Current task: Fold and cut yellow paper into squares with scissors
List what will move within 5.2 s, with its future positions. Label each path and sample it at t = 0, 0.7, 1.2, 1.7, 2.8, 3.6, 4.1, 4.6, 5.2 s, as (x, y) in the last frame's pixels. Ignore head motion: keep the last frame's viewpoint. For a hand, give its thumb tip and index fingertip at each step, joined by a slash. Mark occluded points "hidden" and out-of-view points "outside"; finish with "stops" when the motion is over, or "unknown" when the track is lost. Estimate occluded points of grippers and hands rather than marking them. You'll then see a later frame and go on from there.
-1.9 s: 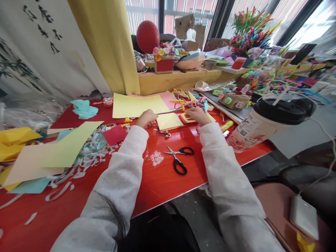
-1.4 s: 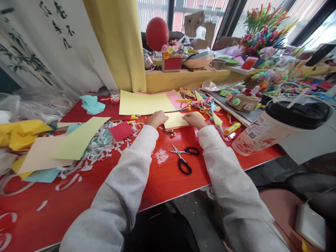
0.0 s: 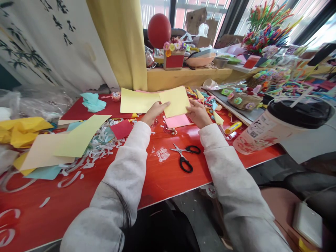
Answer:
stack of small yellow and pink paper squares: (175, 102) (175, 110) (176, 111) (177, 114) (176, 119) stops
large yellow paper sheet: (142, 102) (142, 102) (142, 102) (142, 102) (148, 100) (185, 36) (131, 238) (123, 229) (99, 243)
left hand: (171, 104)/(170, 105) (172, 113)/(168, 103) (172, 114)/(169, 104) (173, 112)/(171, 111) (151, 111)/(149, 110) (124, 54)/(129, 49) (90, 210)/(104, 188) (86, 239)/(101, 219) (90, 221)/(99, 218)
right hand: (186, 109)/(183, 99) (182, 114)/(184, 102) (181, 115)/(182, 104) (187, 114)/(185, 104) (200, 106)/(198, 105) (193, 105)/(196, 93) (183, 173)/(173, 172) (198, 208)/(186, 196) outside/(164, 244)

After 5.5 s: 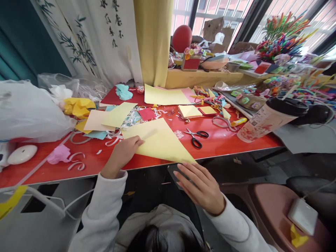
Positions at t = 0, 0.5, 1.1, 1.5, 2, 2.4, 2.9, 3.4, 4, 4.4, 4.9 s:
large yellow paper sheet: (159, 142) (163, 139) (162, 133) stops
left hand: (143, 141)/(140, 147) (151, 133)/(148, 133) (169, 155)/(175, 149) (169, 155)/(174, 149) (169, 155)/(175, 149) (170, 155)/(175, 149) (171, 153)/(175, 145) stops
right hand: (183, 184)/(174, 175) (186, 166)/(175, 156) (185, 167)/(182, 156) (189, 169)/(184, 159) (190, 169)/(186, 160) (191, 168)/(186, 159) (193, 163)/(186, 154) (195, 167)/(189, 157) (194, 166)/(189, 156) stops

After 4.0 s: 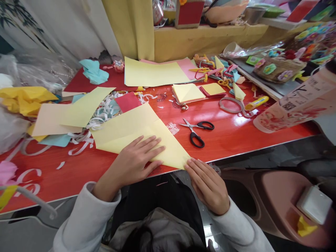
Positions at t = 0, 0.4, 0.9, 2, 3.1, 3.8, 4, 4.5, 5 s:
large yellow paper sheet: (142, 133) (141, 134) (141, 134) (143, 137) (149, 143) (156, 146) (157, 157) (132, 177) (122, 179)
left hand: (160, 162)/(166, 148) (160, 162)/(166, 148) (159, 162)/(165, 147) (146, 181)/(155, 164) (116, 188)/(128, 169) (116, 188)/(118, 161) (124, 188)/(117, 164) (106, 202)/(105, 186) (109, 162)/(110, 150)
right hand: (192, 177)/(184, 166) (191, 177)/(184, 166) (189, 176)/(183, 167) (184, 172)/(185, 167) (204, 178)/(201, 179) (232, 192)/(226, 193) (221, 223)/(220, 231) outside (199, 137)/(203, 126)

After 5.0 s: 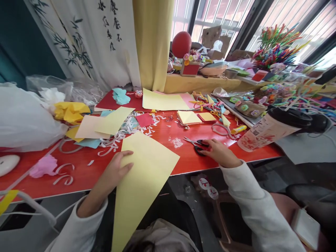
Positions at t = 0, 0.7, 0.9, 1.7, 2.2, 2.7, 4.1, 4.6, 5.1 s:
large yellow paper sheet: (142, 175) (147, 167) (150, 164) (147, 171) (146, 172) (143, 174) (148, 176) stops
black-handled scissors: (198, 145) (211, 195) (214, 207) (187, 213) (181, 211) (180, 213) (178, 212) stops
left hand: (136, 160)/(132, 153) (146, 153)/(149, 140) (152, 221)/(162, 215) (157, 186)/(163, 206) (164, 182)/(167, 194) (161, 184)/(164, 200) (166, 189)/(166, 208) stops
right hand: (199, 150)/(201, 142) (220, 211)/(202, 186) (220, 220)/(198, 194) (178, 225)/(179, 218) (168, 220)/(173, 217) (168, 223)/(170, 219) (165, 216)/(169, 217) stops

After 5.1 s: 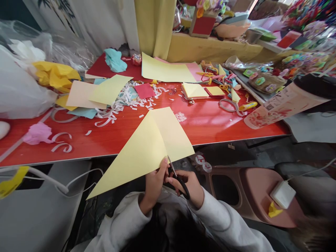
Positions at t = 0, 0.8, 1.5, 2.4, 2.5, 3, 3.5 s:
large yellow paper sheet: (148, 148) (150, 150) (151, 151) (154, 154) (155, 155) (156, 158) (158, 162)
black-handled scissors: (177, 178) (178, 176) (179, 174) (181, 171) (181, 171) (183, 170) (184, 169)
left hand: (167, 159)/(166, 174) (169, 162)/(170, 172) (172, 164)/(172, 172) unknown
right hand: (166, 180)/(169, 184) (165, 179)/(169, 180) (167, 176)/(172, 179) (171, 171)/(177, 180) (171, 171)/(177, 179) (172, 171)/(178, 178) (174, 170)/(179, 176)

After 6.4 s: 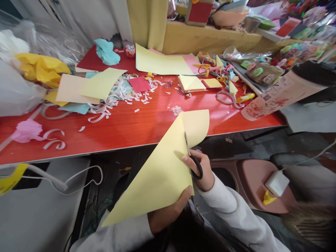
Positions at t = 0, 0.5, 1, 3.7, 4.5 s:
large yellow paper sheet: (161, 172) (160, 173) (160, 174) (128, 150) (120, 127)
black-handled scissors: (191, 156) (190, 153) (189, 150) (204, 136) (173, 121)
right hand: (180, 156)/(177, 158) (180, 153)/(177, 155) (179, 151)/(176, 153) (192, 139)/(185, 140) (163, 127)/(163, 111)

